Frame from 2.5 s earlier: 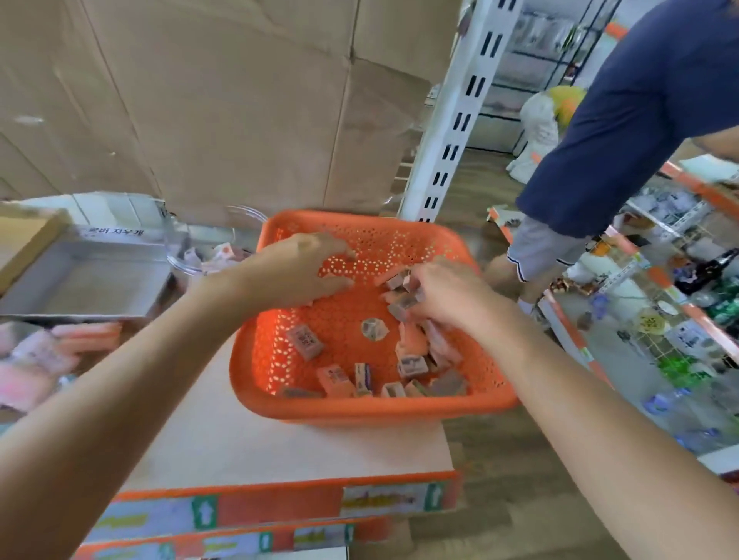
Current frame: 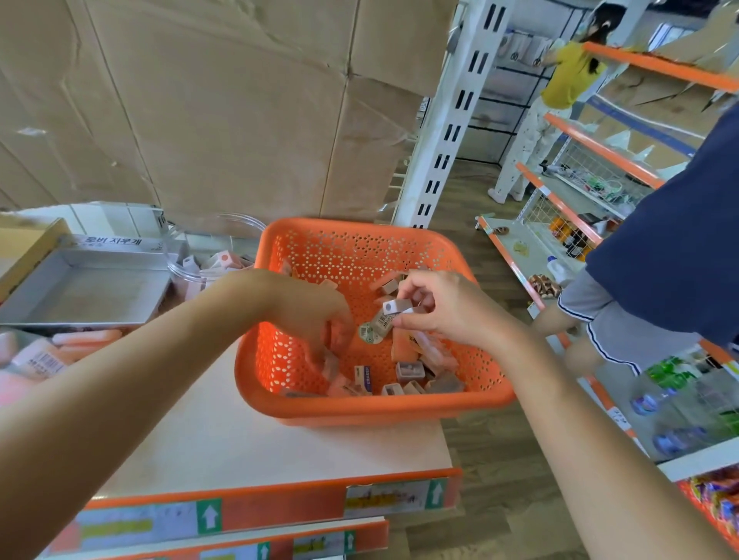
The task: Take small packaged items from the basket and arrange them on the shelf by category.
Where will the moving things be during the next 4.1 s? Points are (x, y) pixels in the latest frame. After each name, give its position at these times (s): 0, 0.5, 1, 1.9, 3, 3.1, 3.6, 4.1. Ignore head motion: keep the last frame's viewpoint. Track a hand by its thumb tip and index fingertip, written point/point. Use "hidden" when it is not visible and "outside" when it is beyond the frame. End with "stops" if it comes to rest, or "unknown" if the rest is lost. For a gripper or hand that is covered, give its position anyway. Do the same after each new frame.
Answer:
small white pencil sharpener: (396, 306) (403, 304) (404, 307) (326, 287) (182, 241) (164, 243) hidden hidden
blue eraser with barcode: hidden hidden (358, 374) (250, 263) (12, 286) outside outside outside
pink eraser with barcode: (343, 387) hidden hidden (230, 254) (35, 268) (14, 285) outside outside
right hand: (388, 322)/(397, 305) (394, 320)/(405, 305) (396, 321)/(406, 307) (316, 305)/(328, 288) (180, 245)/(189, 234) (163, 245)/(169, 233) (103, 269)/(112, 256) (203, 279)/(214, 247)

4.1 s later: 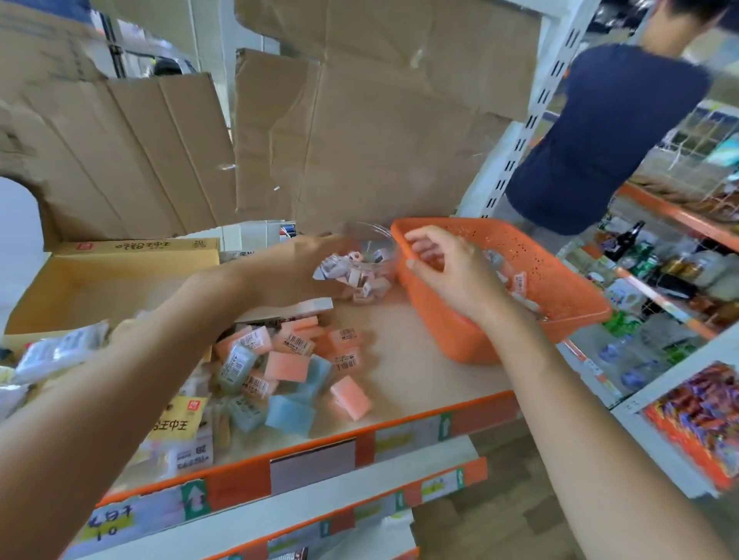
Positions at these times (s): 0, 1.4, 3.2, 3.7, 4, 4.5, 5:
translucent blue erasers: (463, 341) (463, 341) hidden (461, 341) (452, 305) (433, 239) (324, 273)
blue and pink eraser pair: hidden (504, 299) (506, 272) (507, 272) (513, 251) (502, 245) (424, 242)
left hand: (351, 287)/(362, 242) (467, 277)/(451, 257) unknown
right hand: (406, 262)/(404, 240) (501, 317)/(463, 285) (487, 296)/(497, 284) (486, 295)/(494, 285) (489, 266)/(494, 260) (478, 256)/(479, 248) (397, 249)/(403, 244)

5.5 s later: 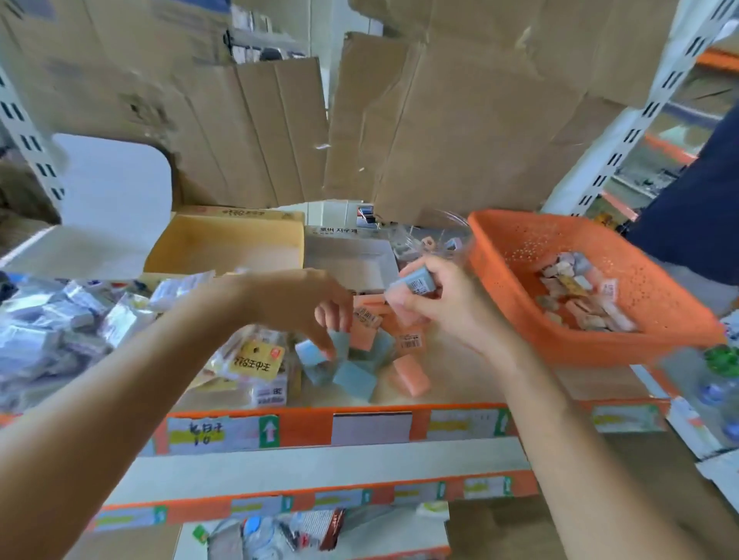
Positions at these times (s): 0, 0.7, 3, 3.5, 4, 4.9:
translucent blue erasers: (324, 348) (321, 369) stops
blue and pink eraser pair: (412, 289) (387, 357) hidden hidden hidden hidden
small pink pencil sharpeners: hidden hidden (540, 328) (533, 326) (522, 310) (521, 309)
white and pink pencil sharpeners: (606, 334) (606, 334) (606, 334) (606, 334) (606, 334) (589, 332)
left hand: (338, 355)/(350, 334) (358, 304)/(360, 287) (572, 331)/(537, 296) (561, 334)/(533, 280) (543, 324)/(551, 300) (525, 312)/(540, 303)
right hand: (388, 293)/(398, 279) (374, 353)/(388, 331) (566, 268)/(553, 261) (566, 267)/(554, 262) (567, 289)/(554, 279) (593, 349)/(565, 303)

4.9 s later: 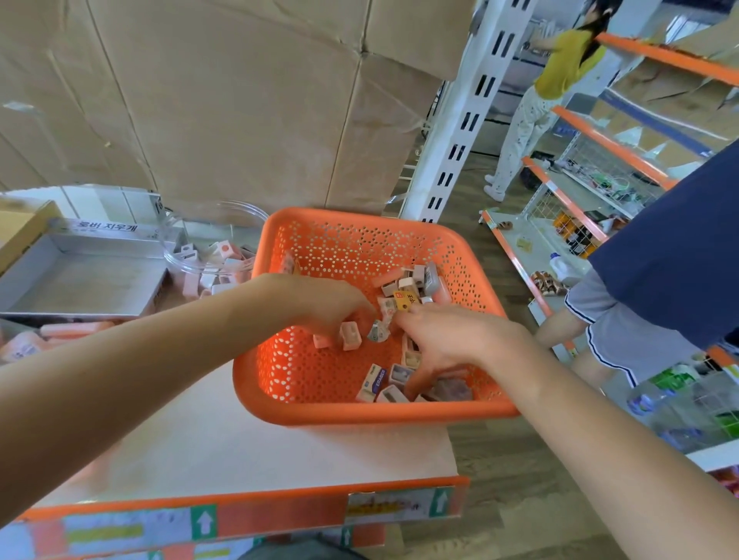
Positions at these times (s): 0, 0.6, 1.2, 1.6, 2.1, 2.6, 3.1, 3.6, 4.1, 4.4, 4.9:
small pink pencil sharpeners: (348, 335) (352, 322) (333, 246) (234, 214) (212, 227) (189, 240) hidden hidden hidden hidden hidden
white and pink pencil sharpeners: (402, 374) (396, 361) (384, 284) (300, 249) (236, 226) (183, 276) hidden hidden hidden hidden hidden
eraser packet with yellow header: hidden hidden (291, 282) (291, 282) (291, 282) (291, 282) (291, 282) (291, 282) (309, 276) (320, 272) (339, 266)
left hand: (339, 342)/(367, 330) (356, 326)/(370, 313) (328, 261)/(352, 239) (231, 229)/(250, 207) (210, 233)/(230, 213) (170, 218)/(190, 194) (304, 234)/(321, 216) (344, 239)/(364, 231) (304, 297)/(313, 279) (292, 282)/(300, 278) (344, 276)/(342, 248)
right hand: (401, 397)/(396, 331) (391, 374)/(384, 344) (376, 298)/(372, 276) (291, 263)/(294, 240) (231, 244)/(237, 219) (231, 222)/(224, 198) (381, 232)/(374, 215) (406, 259)/(388, 244) (401, 264)/(381, 259) (400, 273)/(382, 267) (393, 330)/(376, 294)

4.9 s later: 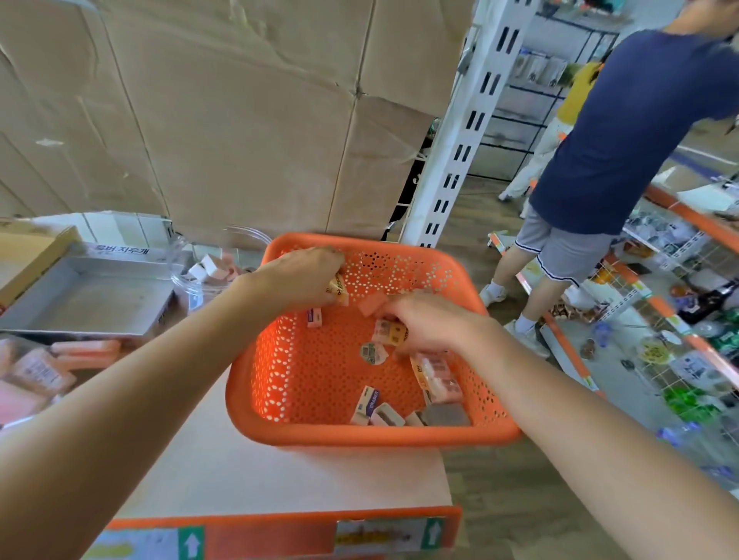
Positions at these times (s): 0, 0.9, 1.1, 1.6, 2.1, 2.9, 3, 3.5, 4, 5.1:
eraser packet with yellow header: (337, 289) (221, 251) (137, 259) outside outside outside outside outside outside outside
eraser packet with yellow header: (390, 333) (342, 263) (276, 257) (25, 263) outside outside outside outside outside outside
left hand: (343, 298)/(342, 271) (234, 272)/(244, 225) (167, 284)/(176, 232) outside outside outside outside outside outside outside
right hand: (391, 353)/(375, 317) (330, 282)/(315, 245) (263, 277)/(250, 240) outside outside outside outside outside outside outside

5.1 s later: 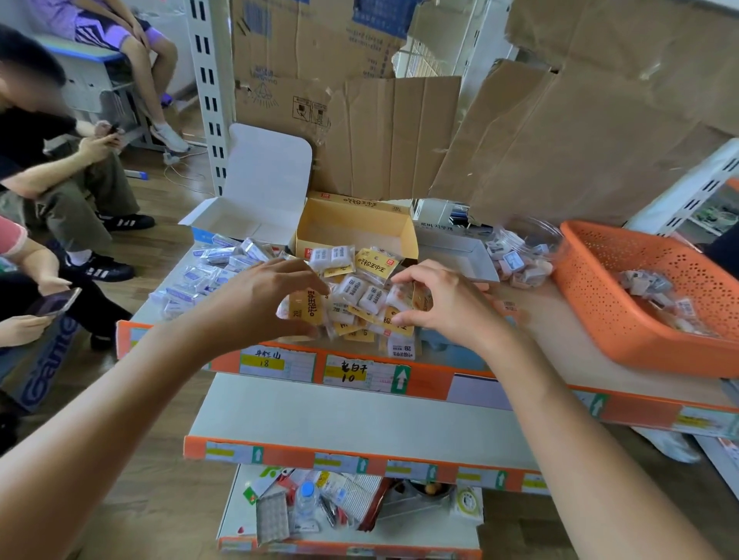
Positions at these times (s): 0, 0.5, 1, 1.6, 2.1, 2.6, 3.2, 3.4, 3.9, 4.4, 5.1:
eraser packet with yellow header: (304, 307) (380, 260) hidden hidden hidden hidden hidden hidden hidden hidden hidden
pink eraser: (613, 278) (613, 278) (613, 278) (613, 278) (613, 278) (613, 278) (607, 283) (605, 283) (607, 280) (624, 233) (507, 228)
small pink pencil sharpener: hidden hidden hidden (655, 281) (655, 281) (645, 284) (645, 287) (643, 287) (655, 282) (683, 246) (548, 230)
left hand: (320, 333)/(331, 293) (400, 270)/(408, 244) (519, 256)/(516, 235) (664, 268)/(627, 248) (619, 273)/(615, 258) (598, 278)/(601, 268) (602, 288)/(595, 279) (606, 289)/(599, 277) (607, 286)/(600, 272) (618, 242)/(622, 227) (495, 238)/(502, 221)
right hand: (389, 314)/(389, 276) (472, 266)/(470, 245) (585, 265)/(581, 246) (700, 267)/(670, 244) (646, 289)/(624, 278) (634, 294)/(621, 282) (626, 301)/(621, 282) (631, 307)/(610, 282) (634, 299)/(623, 280) (646, 261)/(651, 245) (532, 234)/(533, 224)

